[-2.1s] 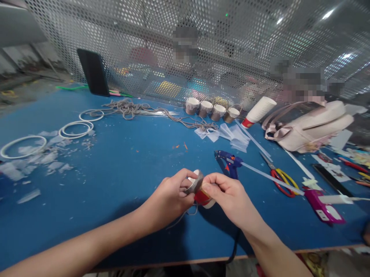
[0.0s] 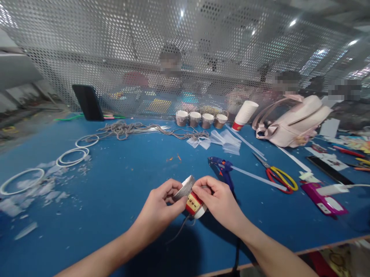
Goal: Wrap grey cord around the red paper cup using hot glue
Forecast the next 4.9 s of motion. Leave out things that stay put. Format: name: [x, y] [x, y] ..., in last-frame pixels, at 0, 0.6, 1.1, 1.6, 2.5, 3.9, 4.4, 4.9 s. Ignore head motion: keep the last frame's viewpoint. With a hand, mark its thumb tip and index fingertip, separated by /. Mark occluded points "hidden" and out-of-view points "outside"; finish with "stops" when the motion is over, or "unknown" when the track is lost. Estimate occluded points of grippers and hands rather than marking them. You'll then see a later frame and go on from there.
red paper cup: [193, 200] [191, 201] [190, 200] [191, 199] [192, 195] [187, 182] [188, 192] [188, 192]
grey cord: [187, 218] [187, 219] [187, 220] [189, 222] [196, 222] [195, 211] [194, 215] [194, 215]
left hand: [188, 198]/[186, 197] [183, 198]/[177, 204] [183, 198]/[176, 206] [181, 197]/[175, 207] [183, 196]/[185, 199] [180, 197]/[187, 194] [185, 199]/[188, 199] [184, 198]/[187, 202]

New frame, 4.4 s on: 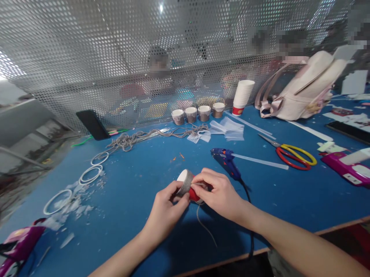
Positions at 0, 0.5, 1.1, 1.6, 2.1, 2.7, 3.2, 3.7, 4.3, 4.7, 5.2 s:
red paper cup: [190, 188] [190, 189] [189, 188] [188, 187] [189, 183] [183, 175] [184, 175] [184, 176] [185, 177] [185, 177] [185, 180]
grey cord: [198, 209] [198, 209] [198, 208] [198, 207] [199, 205] [199, 194] stops
blue hot glue gun: [225, 158] [225, 158] [225, 158] [225, 158] [225, 158] [225, 158] [224, 154] [218, 183] [215, 192] [215, 191] [217, 190]
left hand: [188, 195]/[192, 194] [187, 195]/[191, 197] [187, 194]/[187, 201] [185, 193]/[187, 199] [187, 192]/[188, 196] [181, 184]/[181, 189] [183, 185]/[182, 187] [184, 185]/[185, 187] [184, 185]/[185, 189] [183, 186]/[185, 190] [183, 188]/[187, 187]
right hand: [196, 185]/[192, 189] [196, 186]/[196, 190] [197, 186]/[197, 189] [196, 185]/[196, 188] [197, 184]/[196, 189] [243, 171]/[250, 180] [223, 162]/[221, 164] [212, 190]/[218, 195] [212, 200]/[214, 201] [213, 199]/[214, 200] [214, 198]/[217, 200]

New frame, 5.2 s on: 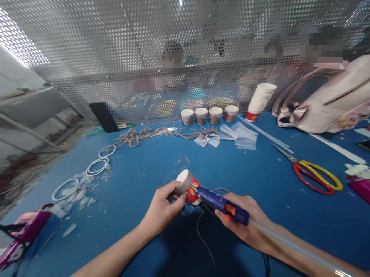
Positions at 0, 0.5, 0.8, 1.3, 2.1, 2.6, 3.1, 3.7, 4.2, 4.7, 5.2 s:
red paper cup: [189, 187] [190, 188] [190, 189] [190, 191] [187, 184] [190, 189] [189, 189] [192, 195] [194, 202] [196, 207] [196, 209]
grey cord: [202, 212] [202, 212] [202, 212] [202, 212] [202, 212] [202, 212] [200, 237] [201, 227] [200, 232] [201, 236] [202, 238]
blue hot glue gun: [223, 205] [220, 211] [224, 202] [226, 200] [226, 169] [227, 173] stops
left hand: [185, 196]/[190, 196] [187, 196]/[190, 196] [185, 195]/[188, 196] [185, 195]/[188, 194] [182, 191]/[184, 194] [186, 196]/[187, 198] [187, 202]/[190, 207] [188, 203]/[191, 209] [190, 205]/[191, 212] [191, 208]/[189, 216] [190, 204]/[188, 213]
right hand: [219, 213]/[222, 216] [219, 221]/[219, 221] [220, 208]/[223, 212] [219, 208]/[223, 213] [223, 173]/[224, 170] [225, 207]/[226, 209] [199, 204]/[200, 215] [201, 203]/[200, 208] [201, 199]/[200, 203] stops

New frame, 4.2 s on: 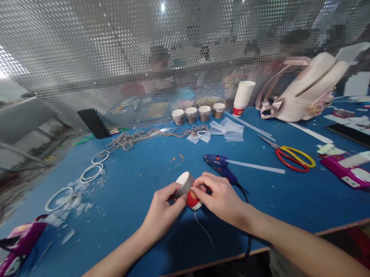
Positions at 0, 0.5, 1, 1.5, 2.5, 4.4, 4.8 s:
red paper cup: [190, 192] [191, 195] [192, 198] [192, 197] [195, 196] [186, 181] [187, 183]
grey cord: [195, 214] [197, 217] [198, 219] [199, 219] [198, 217] [203, 193] [203, 193]
left hand: [186, 195]/[188, 201] [187, 197]/[185, 204] [185, 194]/[184, 203] [183, 190]/[185, 203] [189, 195]/[192, 196] [181, 188]/[182, 190] [183, 190]/[183, 192]
right hand: [196, 188]/[195, 192] [195, 187]/[195, 192] [197, 186]/[197, 192] [198, 186]/[198, 191] [198, 186]/[199, 193] [242, 176]/[245, 179] [217, 168]/[218, 168]

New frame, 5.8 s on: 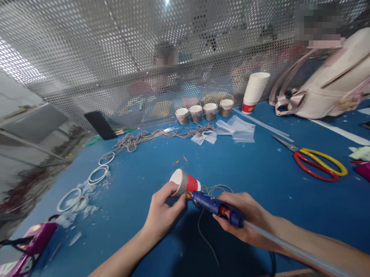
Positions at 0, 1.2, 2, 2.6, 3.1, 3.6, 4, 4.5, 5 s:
red paper cup: [186, 184] [188, 189] [189, 191] [188, 192] [185, 188] [189, 192] [189, 196] [195, 205] [196, 206]
grey cord: [203, 210] [203, 210] [203, 210] [203, 210] [203, 210] [203, 210] [200, 230] [202, 236] [202, 237]
blue hot glue gun: [219, 208] [224, 199] [225, 200] [230, 182] [233, 164] stops
left hand: [183, 194]/[185, 198] [182, 197]/[185, 201] [183, 198]/[186, 200] [180, 197]/[182, 200] [178, 194]/[180, 196] [184, 201]/[186, 206] [186, 204]/[188, 210] [190, 207]/[191, 214] [190, 209]/[192, 216]
right hand: [218, 217]/[220, 216] [221, 207]/[226, 212] [221, 206]/[227, 213] [227, 189]/[229, 202] [231, 170]/[238, 170] [201, 212]/[205, 208] [200, 209]/[203, 210] [202, 198]/[202, 203] [202, 198]/[202, 201]

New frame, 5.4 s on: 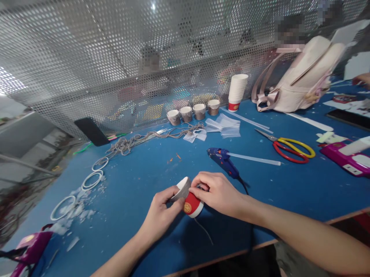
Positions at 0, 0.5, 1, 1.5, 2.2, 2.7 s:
left hand: [183, 199]/[185, 206] [183, 197]/[184, 205] [183, 197]/[183, 203] [184, 196]/[187, 199] [186, 197]/[184, 205] [184, 197]/[182, 207]

